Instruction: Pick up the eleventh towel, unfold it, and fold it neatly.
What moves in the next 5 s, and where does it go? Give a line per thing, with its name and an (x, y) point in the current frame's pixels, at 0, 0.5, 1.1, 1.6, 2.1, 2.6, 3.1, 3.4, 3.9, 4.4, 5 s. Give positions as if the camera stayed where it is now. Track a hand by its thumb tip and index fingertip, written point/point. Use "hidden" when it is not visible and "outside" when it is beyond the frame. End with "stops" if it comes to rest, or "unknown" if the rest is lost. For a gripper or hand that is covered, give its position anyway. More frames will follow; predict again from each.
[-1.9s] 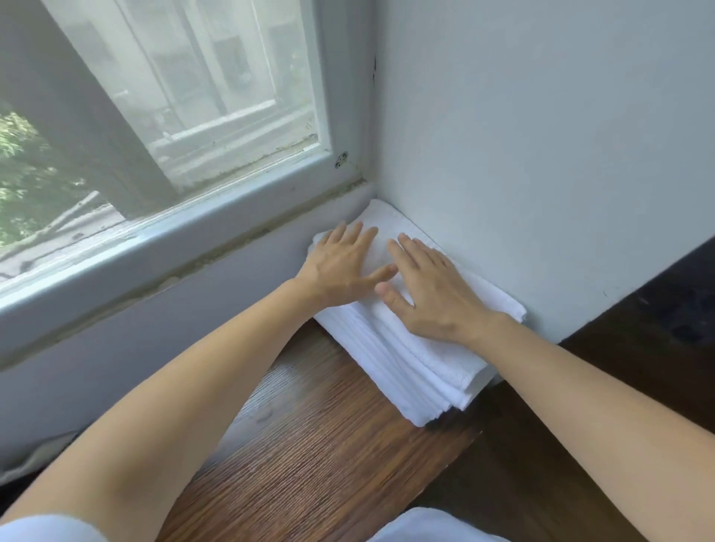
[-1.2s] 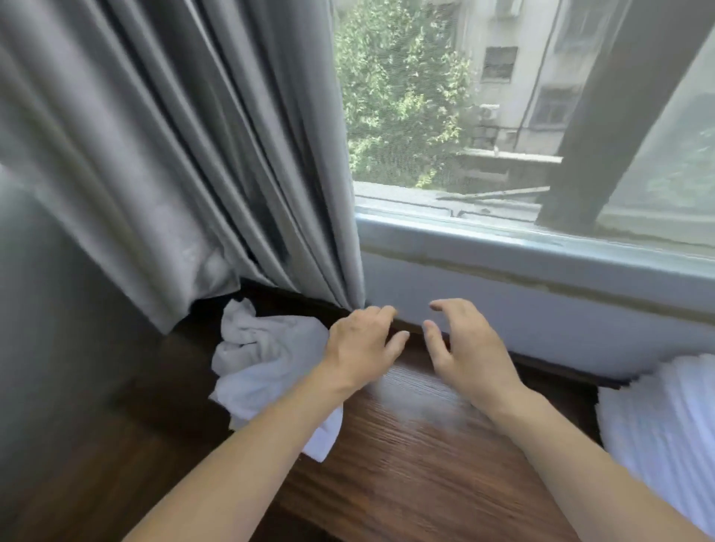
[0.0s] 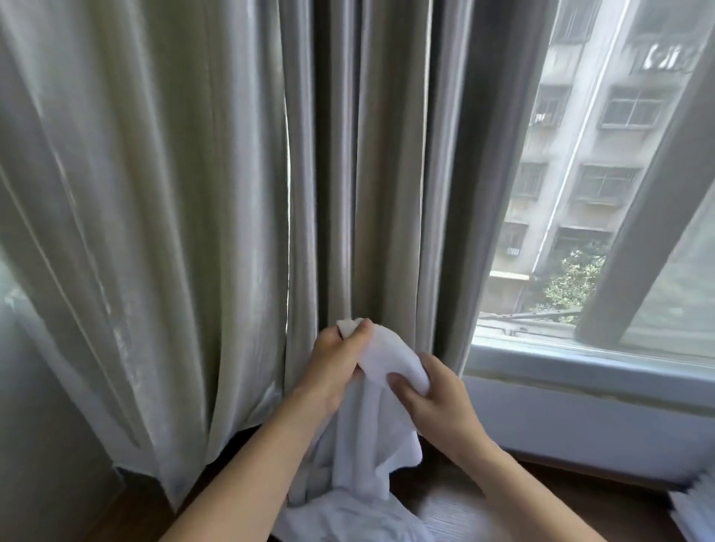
white towel: (366, 425) (406, 330) (485, 282) (464, 289) (502, 330) (553, 296) (614, 422) outside outside outside outside
left hand: (368, 325)/(373, 336) (415, 245)/(376, 221) (424, 94)/(435, 91) (450, 70)/(455, 108) (451, 128)/(445, 156) (484, 152)/(482, 165) (522, 322)/(521, 336) (507, 536)/outside outside (442, 479)/(446, 484) (445, 470)/(446, 471)
right hand: (394, 380)/(404, 382) (426, 178)/(443, 199) (460, 129)/(481, 142) (621, 208)/(621, 222) outside outside outside outside outside (570, 499)/(581, 518) (554, 497)/(554, 505)

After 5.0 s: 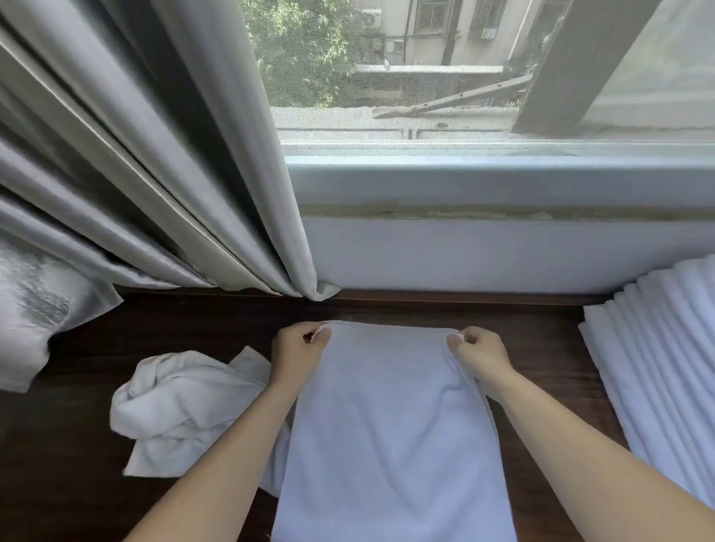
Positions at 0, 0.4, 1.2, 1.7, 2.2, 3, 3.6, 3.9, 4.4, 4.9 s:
white towel: (391, 430) (391, 437) (398, 452) (426, 448) (468, 360) (429, 489) (428, 415) (423, 413) (422, 414) (415, 420)
left hand: (325, 332)/(329, 332) (329, 332)/(332, 330) (293, 358)/(297, 349) (262, 365)/(271, 352) (273, 318)/(280, 321) outside (332, 360)/(322, 346) (337, 384)/(315, 369) (327, 406)/(329, 417) (309, 439)/(301, 428)
right hand: (452, 337)/(451, 344) (441, 342)/(440, 348) (503, 352)/(505, 343) (623, 367)/(603, 350) outside/(696, 335) outside (529, 383)/(526, 376) (521, 395)/(528, 401) (519, 416)/(520, 434) (523, 419)/(532, 424)

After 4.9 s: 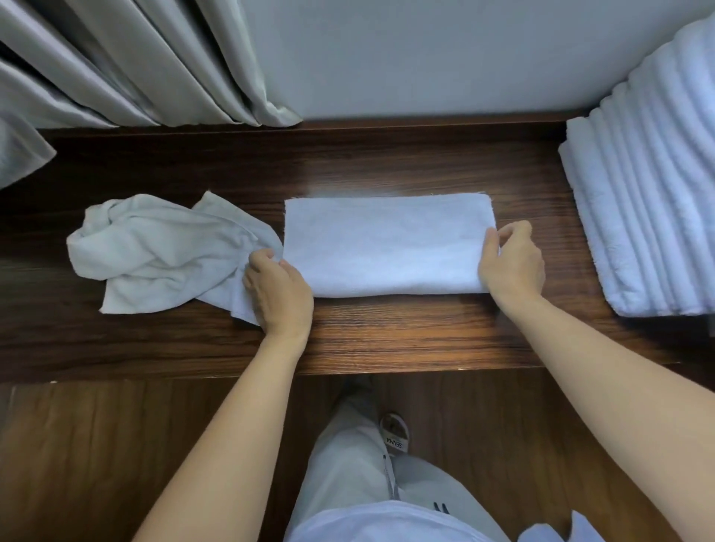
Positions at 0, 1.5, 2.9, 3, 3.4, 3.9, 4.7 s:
white towel: (388, 245) (387, 248) outside outside outside outside outside
left hand: (280, 262)/(272, 255) (325, 225)/(315, 189) outside outside outside outside outside
right hand: (493, 230)/(502, 237) (444, 221)/(447, 194) unknown

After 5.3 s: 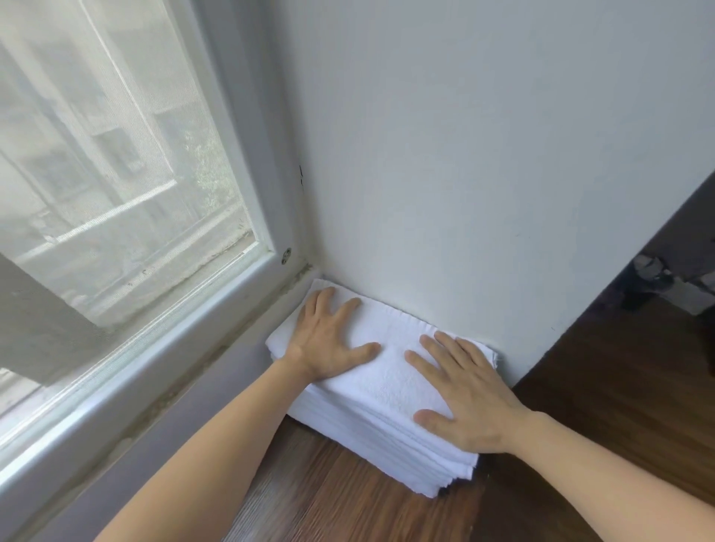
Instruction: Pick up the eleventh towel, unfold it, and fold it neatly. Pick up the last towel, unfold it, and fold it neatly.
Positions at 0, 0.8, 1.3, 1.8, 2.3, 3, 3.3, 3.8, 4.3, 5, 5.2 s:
left hand: (379, 345)/(357, 299) (370, 353)/(338, 320) outside outside outside unknown
right hand: (418, 413)/(409, 347) (405, 386)/(406, 346) outside outside outside outside unknown

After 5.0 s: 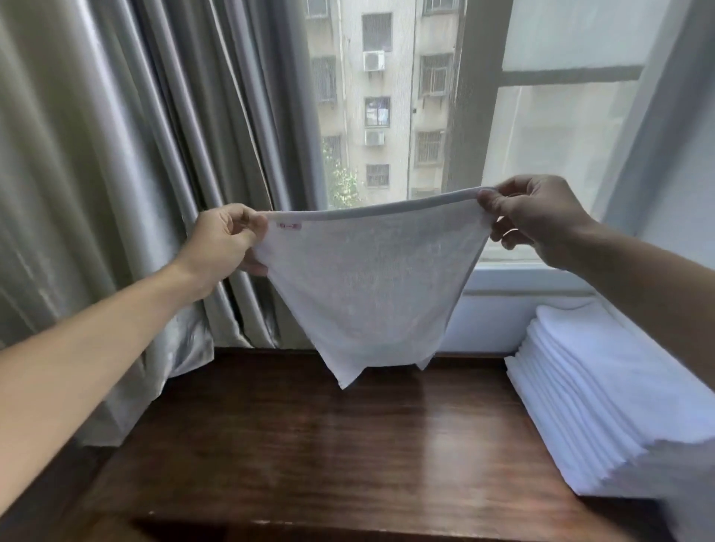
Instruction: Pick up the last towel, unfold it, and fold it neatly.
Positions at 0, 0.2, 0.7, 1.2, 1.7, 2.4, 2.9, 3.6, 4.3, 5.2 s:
white towel with red label: (374, 285) (360, 344) (364, 470) (380, 430) (380, 430) (379, 379) (380, 358) (374, 382) (376, 430) (378, 432)
left hand: (268, 218)/(270, 233) (256, 285)/(257, 302) (289, 431)/(292, 447) (338, 377)/(340, 387) (335, 383)/(337, 389) (321, 350)/(322, 350) (318, 329)/(323, 325) (302, 399)/(308, 394) (314, 416)/(315, 408) (381, 437)/(375, 412)
right hand: (480, 197)/(485, 204) (471, 272)/(479, 280) (447, 434)/(447, 444) (431, 388)/(436, 399) (428, 388)/(429, 393) (442, 353)/(444, 352) (445, 334)/(444, 328) (450, 403)/(448, 396) (444, 425)/(441, 420) (388, 437)/(391, 416)

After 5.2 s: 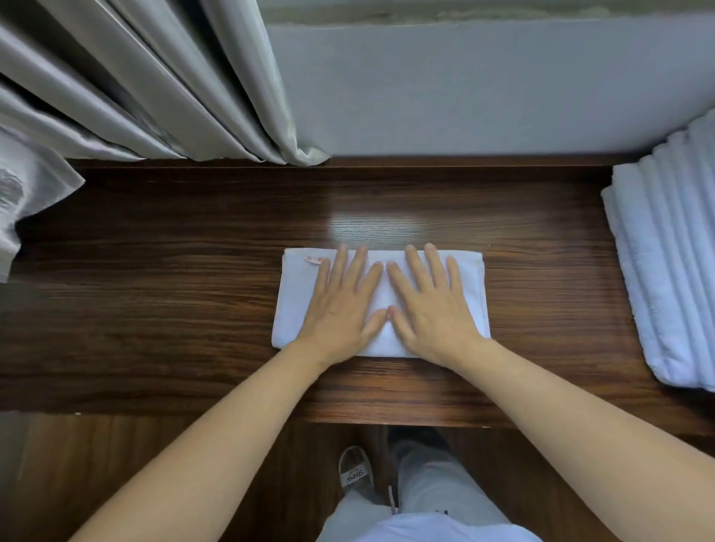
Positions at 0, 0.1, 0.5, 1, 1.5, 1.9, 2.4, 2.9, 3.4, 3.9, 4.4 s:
white towel with red label: (380, 302) (380, 302) (380, 302) (381, 307) (375, 304) (567, 348) outside outside outside outside outside
left hand: (385, 310)/(374, 266) (385, 318)/(372, 264) (352, 310)/(323, 249) (314, 270)/(305, 258) (255, 277)/(245, 279) (342, 191)/(317, 198) outside outside outside outside outside
right hand: (394, 308)/(399, 270) (400, 315)/(402, 271) (428, 303)/(431, 259) (462, 293)/(467, 276) (513, 290)/(538, 297) outside unknown

